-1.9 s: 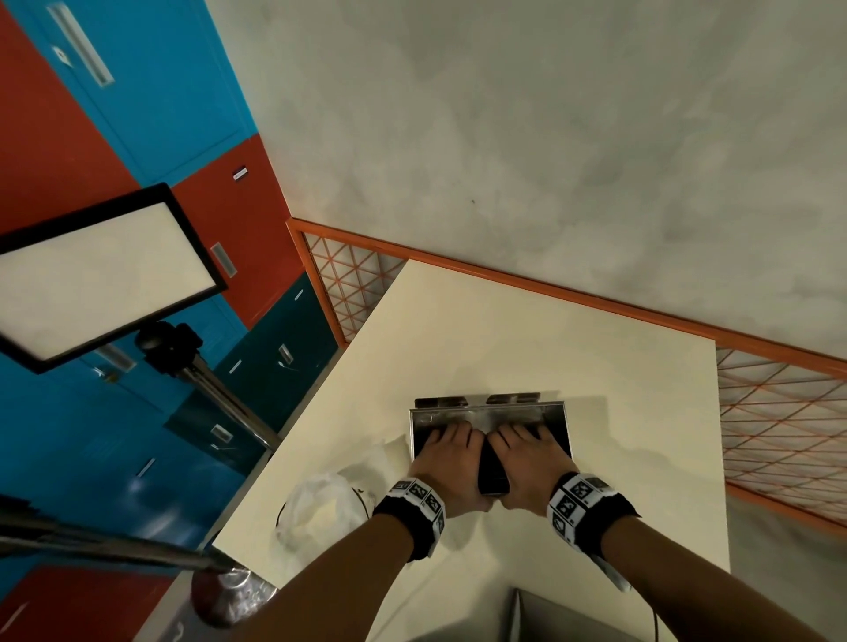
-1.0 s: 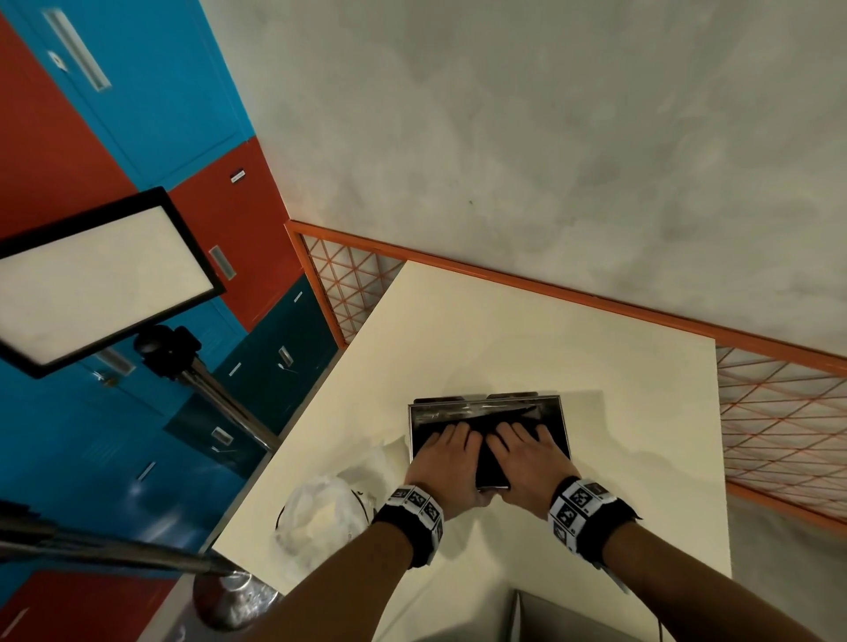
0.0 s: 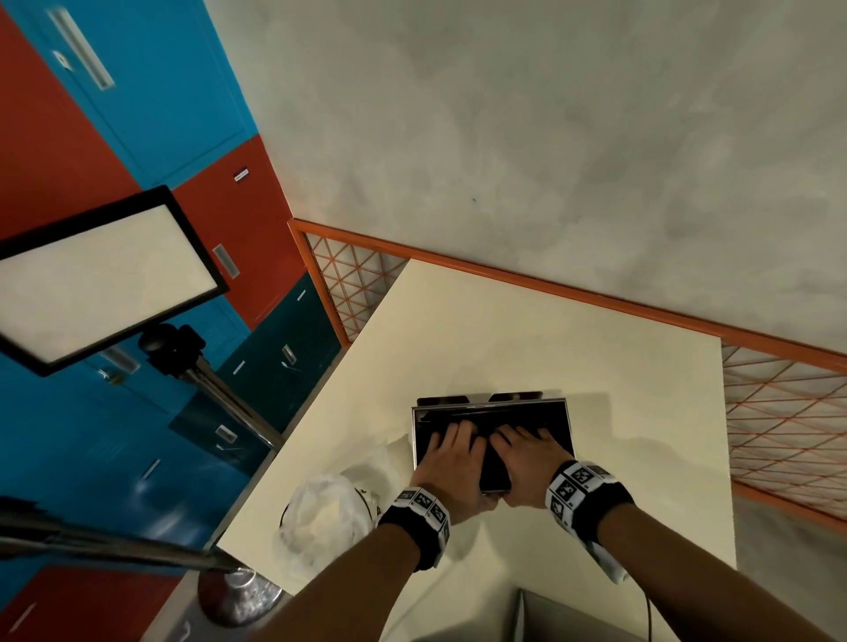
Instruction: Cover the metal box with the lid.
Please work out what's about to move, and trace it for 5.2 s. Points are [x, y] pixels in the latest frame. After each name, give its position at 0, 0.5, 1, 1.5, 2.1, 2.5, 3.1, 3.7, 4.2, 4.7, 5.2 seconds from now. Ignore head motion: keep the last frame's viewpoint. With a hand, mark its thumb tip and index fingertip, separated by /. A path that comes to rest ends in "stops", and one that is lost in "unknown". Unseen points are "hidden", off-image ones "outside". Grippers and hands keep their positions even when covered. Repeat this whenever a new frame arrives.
left hand: [498, 497]/[479, 452] [498, 501]/[482, 441] [495, 496]/[477, 451] [498, 495]/[476, 456] [499, 493]/[478, 449] [495, 484]/[476, 442] [499, 489]/[481, 438] [496, 490]/[483, 446] [487, 486]/[478, 450] [485, 483]/[480, 433] [483, 485]/[480, 463]

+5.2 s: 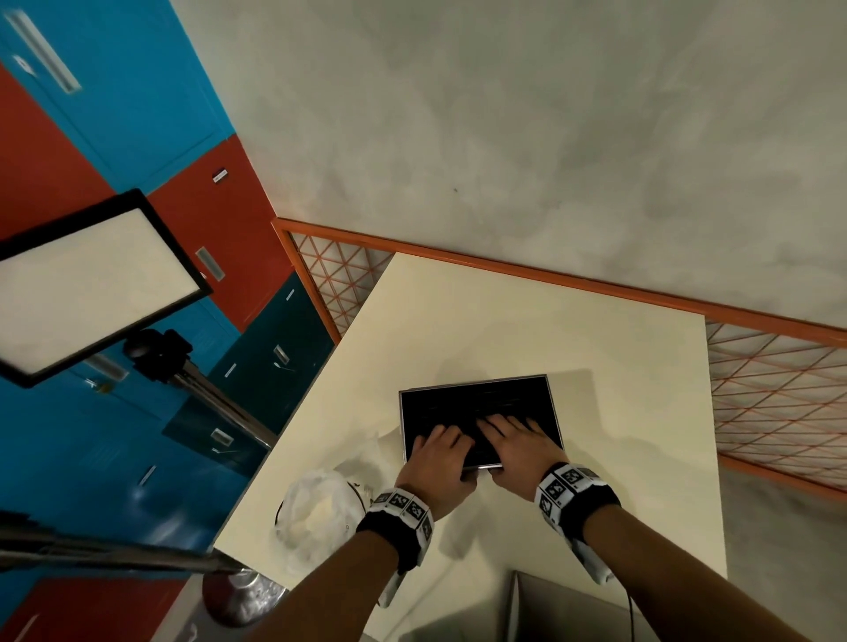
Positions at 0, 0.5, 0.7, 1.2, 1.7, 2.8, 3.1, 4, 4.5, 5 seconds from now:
left hand: [473, 471]/[469, 450] [472, 466]/[469, 430] [471, 463]/[468, 432] [472, 469]/[468, 455] [469, 468]/[467, 443] [468, 474]/[461, 459] [467, 479]/[462, 463] [465, 483]/[460, 469] [467, 468]/[459, 457] [467, 466]/[457, 459]
right hand: [495, 466]/[478, 419] [494, 475]/[486, 446] [494, 473]/[487, 450] [500, 468]/[486, 434] [492, 482]/[478, 455] [496, 476]/[476, 446] [488, 488]/[478, 467] [481, 488]/[477, 475] [489, 472]/[487, 465] [486, 469]/[482, 462]

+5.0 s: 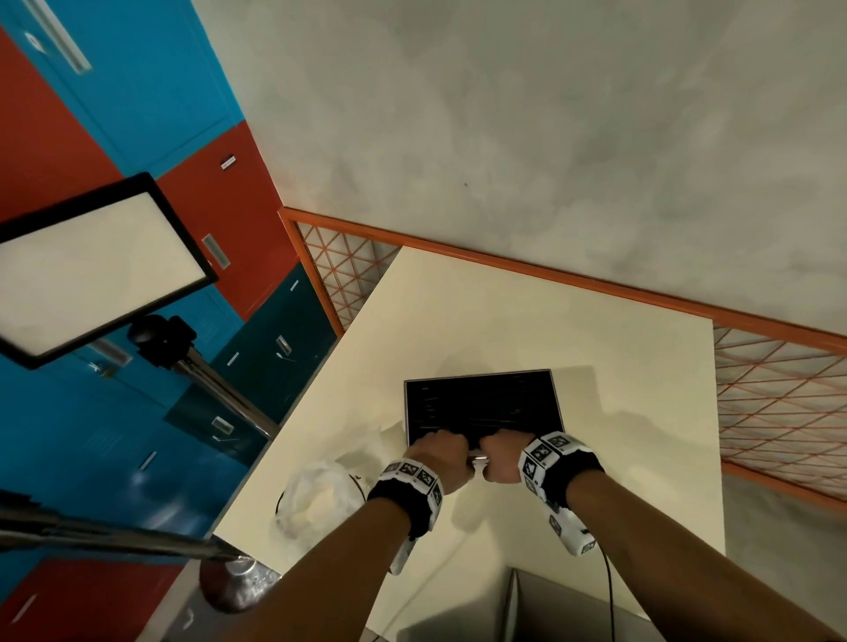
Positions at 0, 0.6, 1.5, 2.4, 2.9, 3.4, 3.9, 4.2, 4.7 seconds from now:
shiny metal box: [482, 418] [484, 442] [476, 443] [489, 442] [474, 451] [460, 461] [478, 452] stops
left hand: [470, 462]/[460, 455] [467, 406]/[474, 377] [465, 414]/[462, 417] [408, 410]/[404, 407] [395, 426]/[395, 421] [404, 422]/[403, 415] [407, 433]/[404, 421] stops
right hand: [489, 467]/[485, 459] [484, 398]/[483, 389] [481, 433]/[486, 412] [559, 389]/[565, 389] [540, 399]/[547, 403] [474, 467]/[475, 447] [501, 395]/[526, 386] [503, 398]/[518, 394] [508, 421]/[531, 408]

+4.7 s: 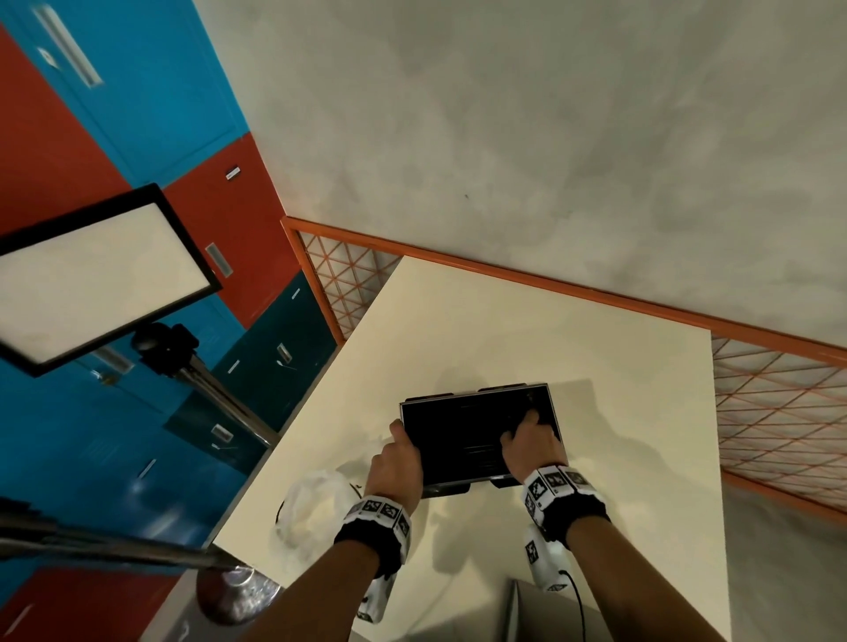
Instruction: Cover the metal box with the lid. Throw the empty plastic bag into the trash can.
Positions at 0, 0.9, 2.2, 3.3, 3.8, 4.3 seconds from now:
shiny metal box: [480, 457] [453, 461] stops
black rectangular lid: [479, 437] [477, 411] stops
clear plastic bag: [316, 512] [316, 512] [316, 512] hidden [329, 535] [402, 566]
left hand: [409, 447]/[405, 436] [402, 418]/[399, 413] [336, 584]/[332, 607] unknown
right hand: [509, 431]/[531, 418] [466, 441]/[465, 426] [478, 465]/[467, 459] unknown

